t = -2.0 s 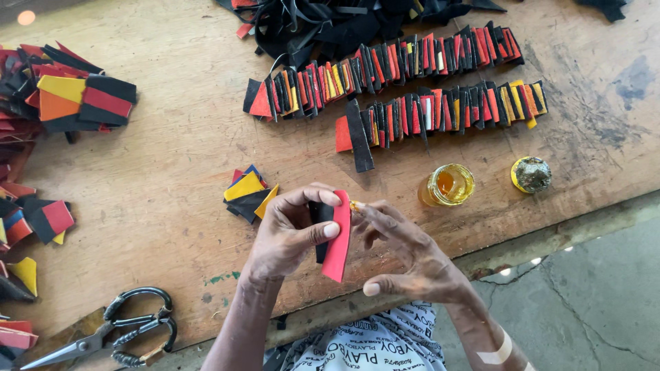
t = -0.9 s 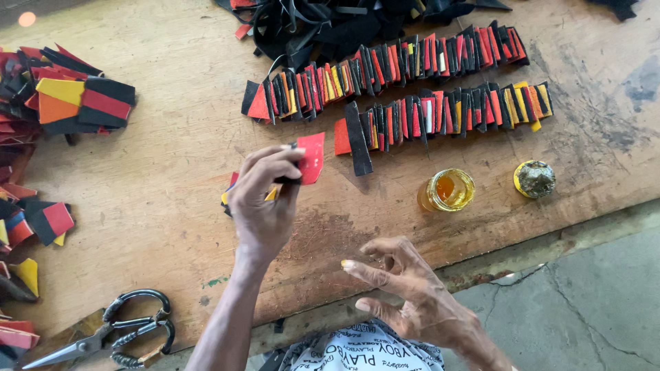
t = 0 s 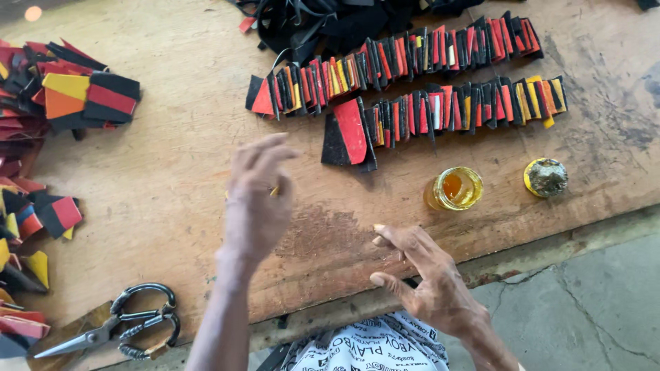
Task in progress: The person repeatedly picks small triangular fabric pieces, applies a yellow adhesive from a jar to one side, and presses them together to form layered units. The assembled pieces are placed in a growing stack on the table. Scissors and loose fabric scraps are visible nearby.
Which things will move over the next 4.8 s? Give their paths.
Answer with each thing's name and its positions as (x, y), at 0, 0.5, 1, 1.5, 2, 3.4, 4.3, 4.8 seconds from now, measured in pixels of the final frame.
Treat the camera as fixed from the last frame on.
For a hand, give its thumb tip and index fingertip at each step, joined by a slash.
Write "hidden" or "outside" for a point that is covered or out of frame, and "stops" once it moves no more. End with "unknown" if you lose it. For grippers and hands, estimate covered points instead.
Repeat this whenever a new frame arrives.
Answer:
yellow triangular fabric piece: (266, 218) (266, 218) (266, 218) (282, 214) (334, 225) (349, 222) (333, 197) (340, 209)
yellow and black fabric piece: (255, 200) (266, 204) (266, 206) (276, 204) (316, 214) hidden hidden (317, 224)
left hand: (282, 176)/(294, 157) (273, 214)/(262, 184) (278, 214)/(267, 197) (290, 222)/(284, 215) (328, 227)/(321, 224) (335, 223)/(341, 203) (324, 201)/(326, 180) (329, 209)/(328, 198)
right hand: (373, 280)/(379, 226) (346, 251)/(351, 200) (302, 209)/(278, 171) (342, 228)/(332, 174) (466, 239)/(468, 198) (353, 287)/(367, 192) (342, 292)/(337, 255) (411, 200)/(459, 148)

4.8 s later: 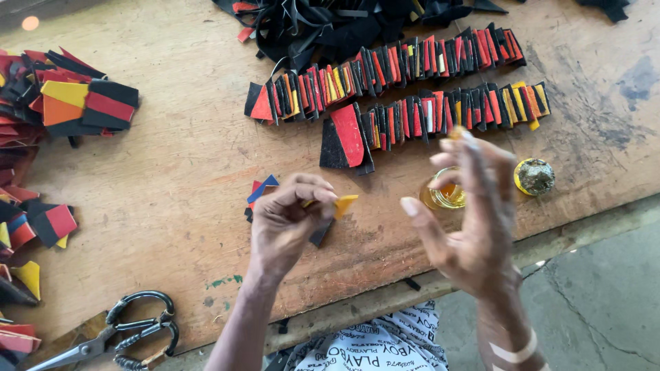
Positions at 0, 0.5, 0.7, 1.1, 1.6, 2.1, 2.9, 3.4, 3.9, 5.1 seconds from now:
yellow triangular fabric piece: (343, 204) (326, 163) (328, 167) (347, 137) (350, 133) stops
yellow and black fabric piece: (321, 232) (321, 232) (321, 232) (321, 232) (321, 232) (324, 212) (339, 216) (337, 211) (343, 216) (332, 142)
left hand: (331, 207)/(330, 196) (309, 184)/(321, 164) (313, 170)/(323, 161) (333, 146)/(343, 138) (319, 153)/(330, 134) (322, 217)/(311, 199) (335, 223)/(336, 198) (332, 218)/(335, 192) (340, 222)/(342, 196) (326, 150)/(331, 145)
right hand: (411, 195)/(455, 142) (449, 241)/(496, 188) (481, 246)/(541, 195) (461, 243)/(506, 186) (458, 247)/(499, 188) (376, 269)/(384, 212) (350, 266)/(361, 197) (350, 267)/(359, 210) (359, 243)/(360, 207) (358, 288)/(345, 255)

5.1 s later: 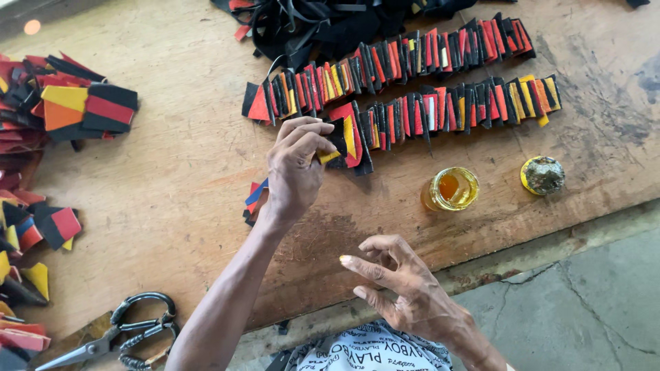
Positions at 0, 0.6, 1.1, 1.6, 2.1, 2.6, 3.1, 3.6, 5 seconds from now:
brown fabric piece: hidden (273, 201) (266, 203) (339, 228) (342, 223) (344, 225) (345, 224) (344, 217) (338, 144)
blue and orange fabric piece: (256, 193) (256, 193) (260, 199) (326, 219) (334, 211) (329, 215) hidden hidden (336, 216)
left hand: (326, 151)/(330, 147) (270, 160)/(285, 146) (269, 213)/(263, 189) (335, 233)/(331, 194) (336, 228)/(333, 210) (336, 233)/(338, 206) (336, 231)/(339, 204) (336, 224)/(340, 197) (336, 220)/(327, 204)
right hand: (358, 293)/(345, 260) (365, 287)/(357, 249) (397, 263)/(398, 219) (444, 229)/(451, 187) (483, 249)/(489, 216) (373, 292)/(382, 212) (356, 298)/(364, 219) (347, 299)/(347, 237) (379, 278)/(380, 228)

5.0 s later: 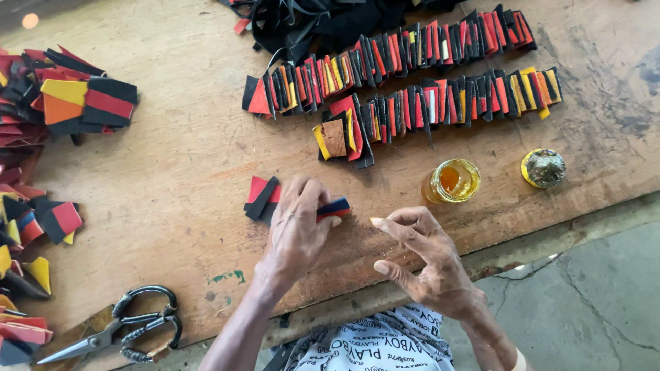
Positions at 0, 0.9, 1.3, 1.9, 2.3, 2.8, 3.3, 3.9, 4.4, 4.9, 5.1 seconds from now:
blue and orange fabric piece: (333, 209) (342, 206) (333, 195) (333, 196) (319, 156) (332, 140) (326, 143) stops
narrow black fabric strip: (262, 198) (262, 198) (262, 198) (262, 198) (264, 199) (266, 200) (267, 201) (289, 207) (344, 218) (344, 212) (348, 212)
left hand: (334, 215)/(325, 198) (334, 216)/(333, 193) (329, 204)/(325, 182) (326, 208)/(322, 182) (311, 164)/(313, 156) (312, 156)/(326, 146) (272, 215)/(260, 200) (288, 221)/(285, 205) (330, 228)/(336, 201) (331, 223)/(337, 196) (333, 222)/(337, 199)
right hand: (376, 271)/(377, 221) (361, 255)/(361, 214) (350, 280)/(342, 246) (344, 261)/(341, 220) (357, 279)/(344, 244) (373, 273)/(363, 239) (473, 231)/(484, 188) (470, 225)/(477, 187) (370, 283)/(382, 206) (364, 268)/(358, 232) (356, 254)/(358, 211)

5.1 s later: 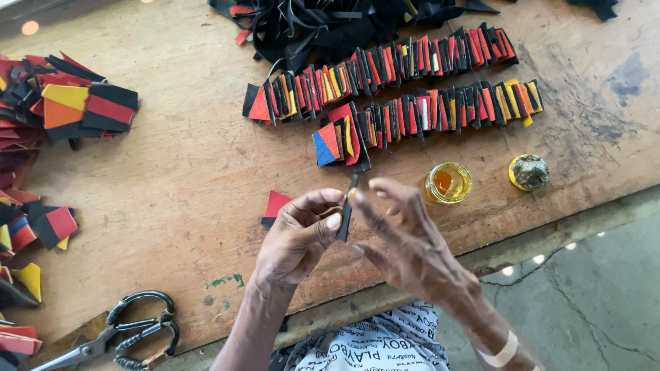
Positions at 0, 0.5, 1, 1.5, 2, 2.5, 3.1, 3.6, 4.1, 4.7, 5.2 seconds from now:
narrow black fabric strip: (348, 209) (342, 200) (347, 220) (315, 183) (325, 142) stops
small red and black fabric piece: (275, 208) (275, 208) (275, 208) (275, 208) (275, 208) (275, 208) (275, 208) (315, 214) (316, 217) (329, 217) (331, 210)
left hand: (332, 219)/(336, 197) (330, 212)/(333, 191) (334, 230)/(340, 204) (309, 197)/(307, 170) (318, 149)/(325, 141) (273, 193)/(261, 173) (304, 226)/(278, 207) (304, 222)/(302, 218) (320, 225)/(311, 207) (325, 225)/(326, 199) (321, 220)/(320, 192)
right hand: (354, 250)/(359, 205) (361, 256)/(342, 237) (376, 207)/(364, 174) (354, 278)/(326, 261) (459, 235)/(462, 192) (455, 223)/(455, 186) (376, 280)/(380, 220) (366, 279)/(364, 215) (369, 284)/(365, 217) (354, 269)/(355, 220) (371, 249)/(376, 213)

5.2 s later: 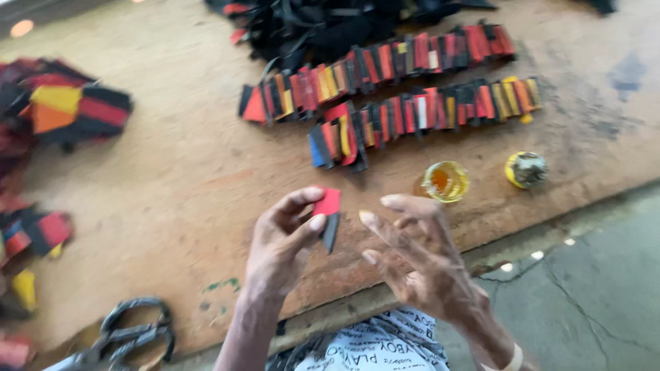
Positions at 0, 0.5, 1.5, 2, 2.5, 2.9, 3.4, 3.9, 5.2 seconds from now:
small red and black fabric piece: (328, 215) (346, 220) (327, 212) (335, 234) (295, 196) (297, 147) (310, 151) stops
glass jar of yellow adhesive: (442, 182) (442, 182) (442, 182) (442, 182) (442, 182) (442, 182) (442, 182) (447, 188) (288, 216)
yellow glue-crusted jar lid: (526, 170) (526, 170) (526, 170) (526, 170) (526, 170) (526, 170) (526, 170) (532, 170) (297, 210)
left hand: (318, 223)/(316, 195) (336, 228)/(333, 201) (323, 220)/(320, 190) (330, 243)/(330, 207) (299, 205)/(284, 182) (295, 163)/(296, 157) (293, 184)/(306, 159) (452, 215)/(440, 161) (306, 225)/(286, 181)
right hand: (369, 251)/(373, 215) (447, 226)/(453, 194) (345, 288)/(329, 258) (358, 225)/(351, 188) (340, 308)/(310, 292) (351, 298)/(333, 264) (505, 186)/(594, 131) (525, 170)/(562, 124) (290, 240)/(303, 149)

